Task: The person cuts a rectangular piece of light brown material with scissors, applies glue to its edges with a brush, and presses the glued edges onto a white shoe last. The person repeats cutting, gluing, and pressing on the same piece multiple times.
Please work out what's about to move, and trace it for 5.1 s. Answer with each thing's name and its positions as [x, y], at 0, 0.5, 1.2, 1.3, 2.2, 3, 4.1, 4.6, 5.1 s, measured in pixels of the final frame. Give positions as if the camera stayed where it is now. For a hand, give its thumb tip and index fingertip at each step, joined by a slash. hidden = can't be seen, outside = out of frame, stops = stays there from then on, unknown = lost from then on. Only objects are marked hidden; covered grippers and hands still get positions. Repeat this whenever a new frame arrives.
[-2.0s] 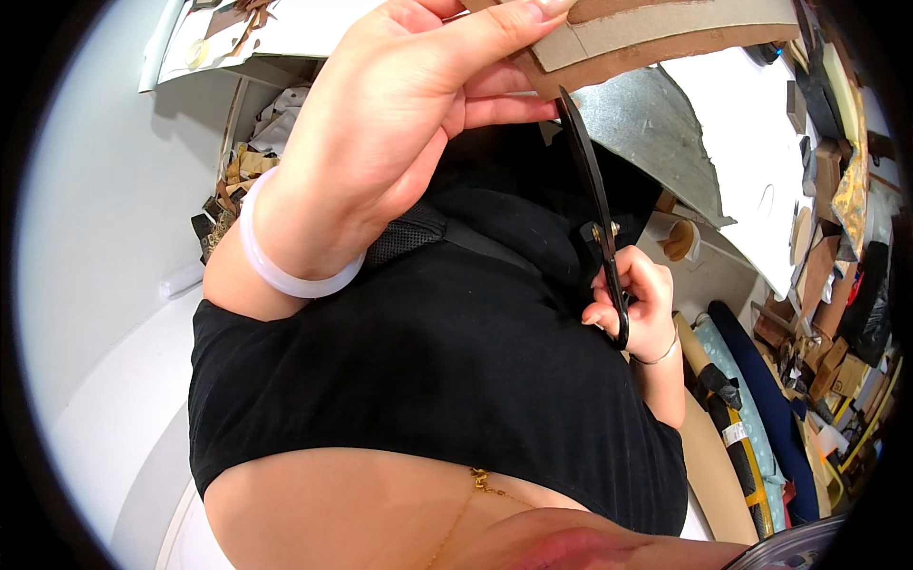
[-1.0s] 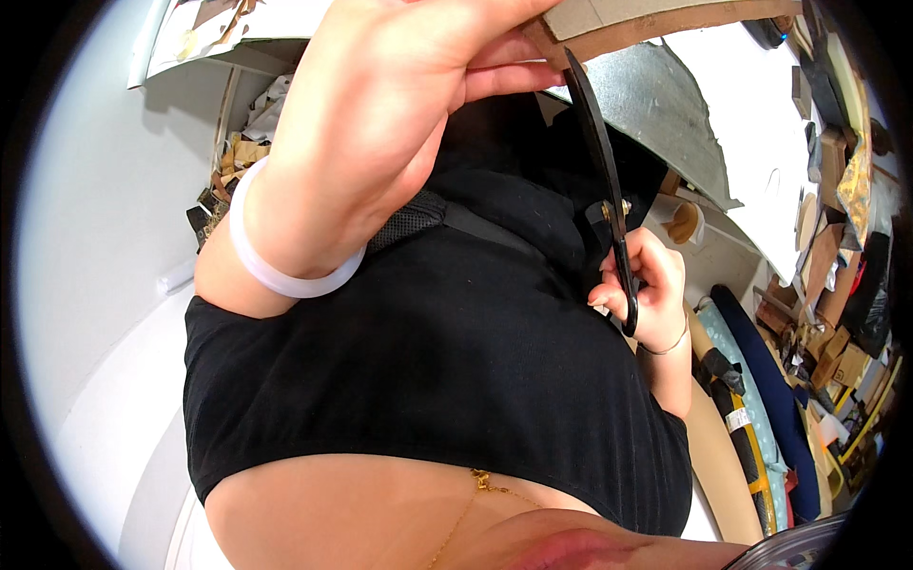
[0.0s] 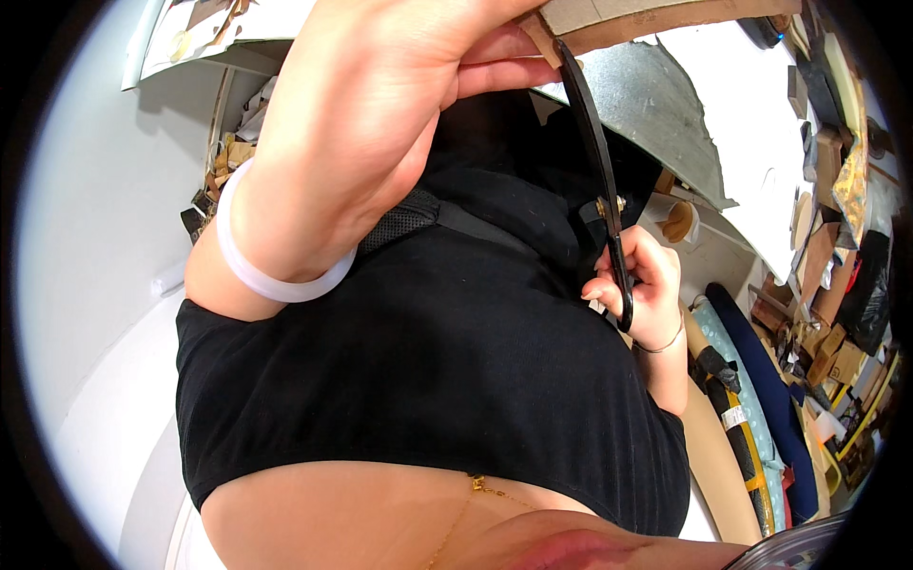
brown leather panel with beige cut-out backing: [649, 11] [653, 10] [446, 8] [410, 17] outside hidden hidden hidden hidden
large black scissors: [609, 205] [609, 206] [654, 201] [671, 204] [640, 170] [585, 111] [591, 118] [594, 120] [599, 121]
left hand: outside outside [351, 40]/[369, 38] [309, 59]/[331, 63] [452, 29]/[470, 31] unknown
right hand: [571, 296]/[608, 267] [572, 292]/[611, 268] [602, 288]/[616, 252] [626, 270]/[626, 253] [601, 259]/[589, 212] [512, 230]/[552, 181] [520, 221]/[566, 191] [521, 228]/[567, 196] [527, 224]/[570, 195]

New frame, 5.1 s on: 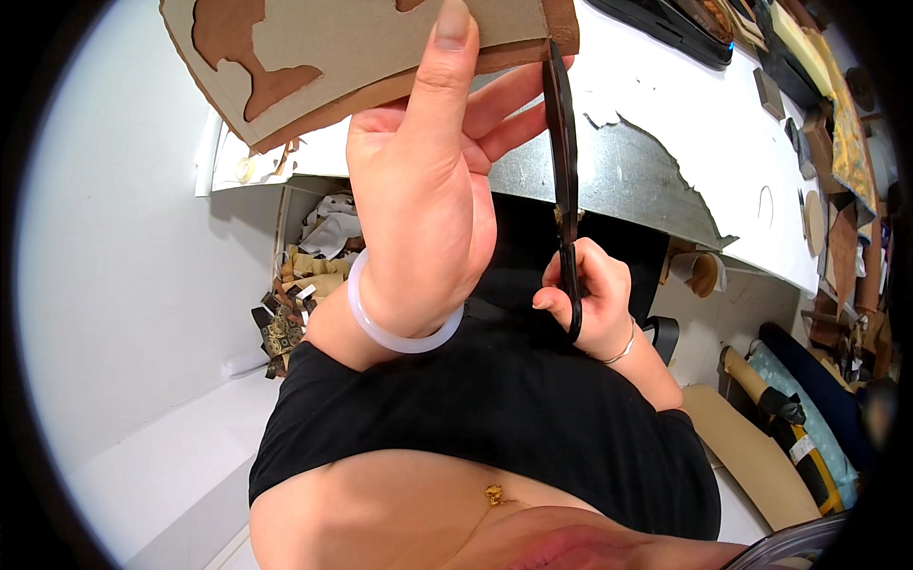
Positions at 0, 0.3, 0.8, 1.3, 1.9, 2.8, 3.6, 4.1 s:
brown leather panel with beige cut-out backing: [359, 36] [366, 35] [370, 31] [407, 36] [451, 141] stops
large black scissors: [568, 212] [569, 214] [571, 215] [658, 191] [758, 162] [743, 155] stops
left hand: [414, 15]/outside [412, 10]/outside [436, 8]/outside [465, 76]/[485, 75] [450, 433]/[571, 445] [407, 347]/[415, 325] [394, 17]/[348, 2] [394, 30]/[347, 21]
right hand: [520, 306]/[557, 278] [521, 305]/[558, 278] [522, 299]/[558, 280] [617, 251]/[636, 253] [756, 200]/[764, 204] [708, 125]/[716, 112] outside outside

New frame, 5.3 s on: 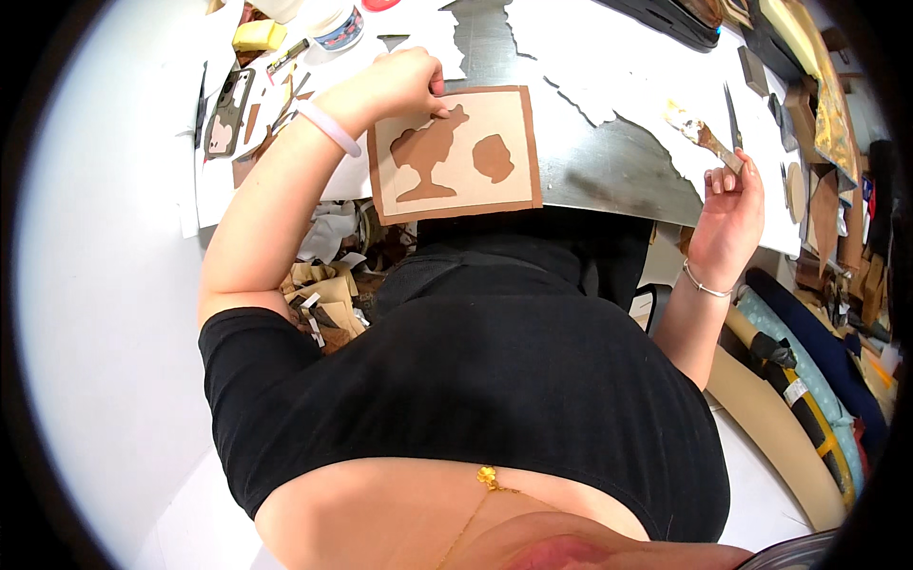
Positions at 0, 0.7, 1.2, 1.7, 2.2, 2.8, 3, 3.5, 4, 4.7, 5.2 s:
brown leather panel with beige cut-out backing: [454, 154] [500, 140] [465, 179] [463, 152] [466, 152] [457, 142] [455, 142] [455, 143] [455, 142] stops
wooden-handled glue brush: [709, 140] [739, 141] [478, 98] [447, 85] [443, 83] [454, 97] [453, 102] [450, 108] [441, 91] [419, 74] [419, 66]
left hand: [441, 116]/[427, 91] [444, 138]/[432, 130] [455, 246]/[432, 187] [460, 249]/[442, 171] [456, 254]/[439, 179] [449, 232]/[439, 181] [446, 231]/[440, 184] [447, 232]/[440, 185] [448, 229]/[440, 185] stops
right hand: [751, 170]/[735, 151] [782, 177]/[764, 158] [526, 72]/[506, 80] [477, 55]/[466, 65] [464, 52]/[457, 63] [480, 63]/[468, 70] [476, 70]/[468, 72] [471, 77]/[465, 75] [454, 64]/[452, 74] [428, 42]/[426, 47] [427, 28]/[425, 36]

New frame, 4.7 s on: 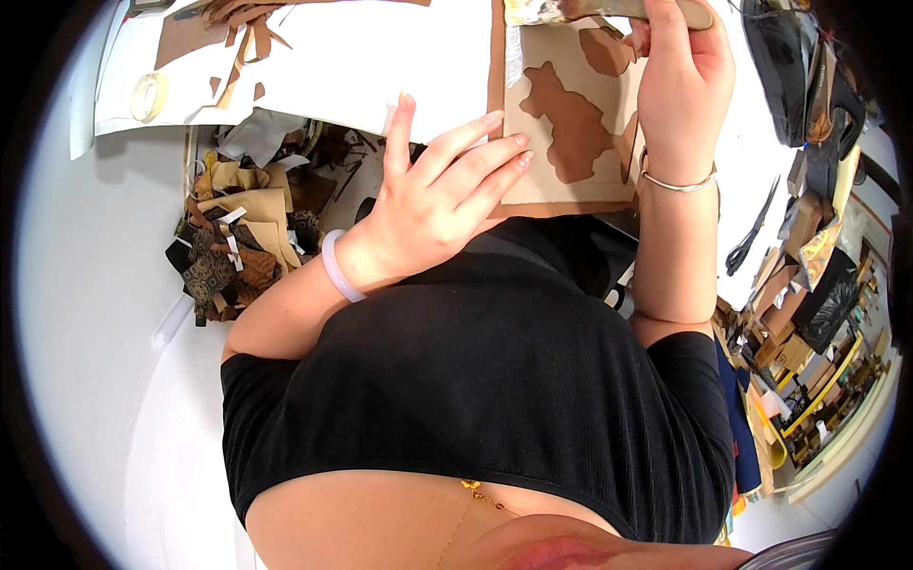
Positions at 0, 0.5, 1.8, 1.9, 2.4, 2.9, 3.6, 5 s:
brown leather panel with beige cut-out backing: [568, 104] [571, 103] [522, 215] [557, 227] [542, 66] stops
wooden-handled glue brush: [602, 7] outside [788, 159] [835, 186] [662, 86] [563, 37] [595, 42] [599, 73]
left hand: [504, 208]/[518, 161] [513, 213]/[518, 158] [430, 303]/[430, 308] [437, 315]/[445, 325] [482, 184]/[490, 145] [487, 190]/[497, 151] [496, 192]/[502, 141] [500, 229]/[513, 175]
right hand: outside outside [832, 218]/[818, 184] [851, 262]/[846, 239] [744, 120]/[719, 103] [625, 28]/[612, 19] [667, 39]/[650, 28] [647, 87]/[644, 78]

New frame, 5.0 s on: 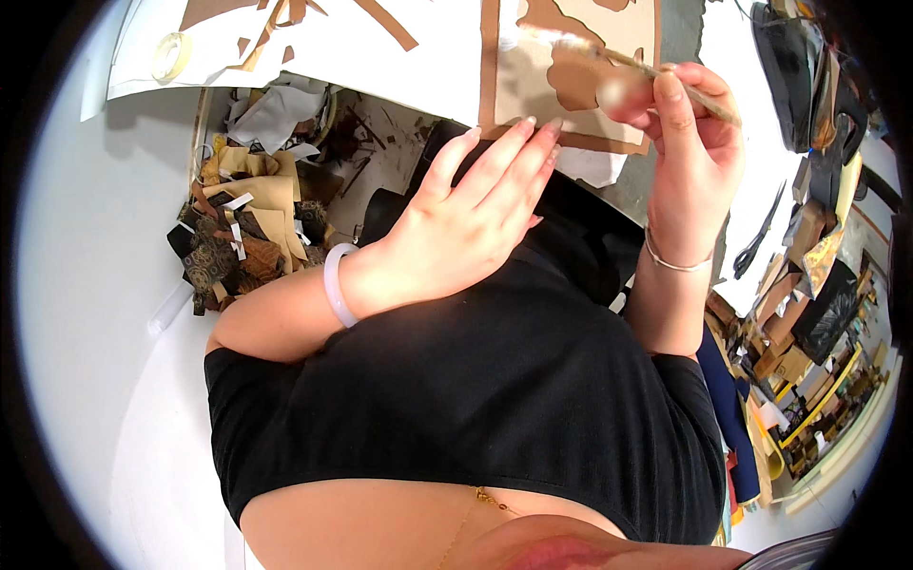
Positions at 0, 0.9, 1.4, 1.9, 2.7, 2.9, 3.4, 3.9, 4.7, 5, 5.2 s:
brown leather panel with beige cut-out backing: [571, 54] [570, 54] [567, 55] [569, 57] [566, 59] [568, 56] [575, 32] [574, 33] [568, 53] stops
wooden-handled glue brush: [628, 63] [597, 67] [657, 67] [598, 98] [596, 94] [609, 86] hidden outside [593, 116] [596, 110] [587, 112]
left hand: [520, 218]/[538, 162] [527, 214]/[535, 160] [529, 226]/[545, 167] [534, 211]/[549, 156] [533, 211]/[545, 157] [530, 216]/[543, 160] [536, 216]/[548, 152] [535, 216]/[549, 153] [536, 206]/[551, 152] stops
right hand: [673, 77]/[669, 71] [624, 54]/[622, 60] [682, 81]/[666, 51] [620, 81]/[627, 93] [608, 75]/[619, 89] [621, 68]/[634, 77] unknown

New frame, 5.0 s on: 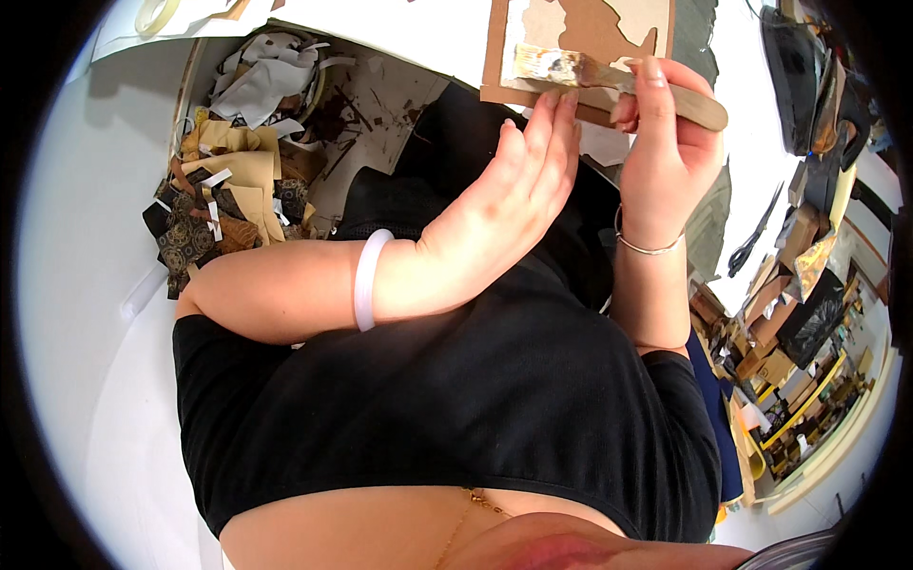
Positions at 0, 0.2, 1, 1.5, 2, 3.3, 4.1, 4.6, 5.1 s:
brown leather panel with beige cut-out backing: [579, 26] [579, 27] [580, 29] [579, 27] [582, 20] [572, 21] [674, 119] [807, 178] [638, 86]
wooden-handled glue brush: [613, 78] [605, 79] [605, 88] [613, 89] [627, 48] outside hidden hidden hidden
left hand: [536, 183]/[554, 127] [538, 185]/[559, 125] [535, 186]/[553, 130] [535, 186]/[553, 132] [534, 186]/[553, 129] [510, 144]/[521, 141] [513, 66]/[546, 17] [732, 250]/[732, 196] [598, 98]/[582, 80]
right hand: [641, 70]/[638, 60] [641, 74]/[638, 60] [637, 81]/[638, 68] [641, 83]/[641, 72] [648, 33]/[642, 28] outside [747, 206]/[725, 165] [762, 237]/[752, 191] [811, 197]/[812, 187]

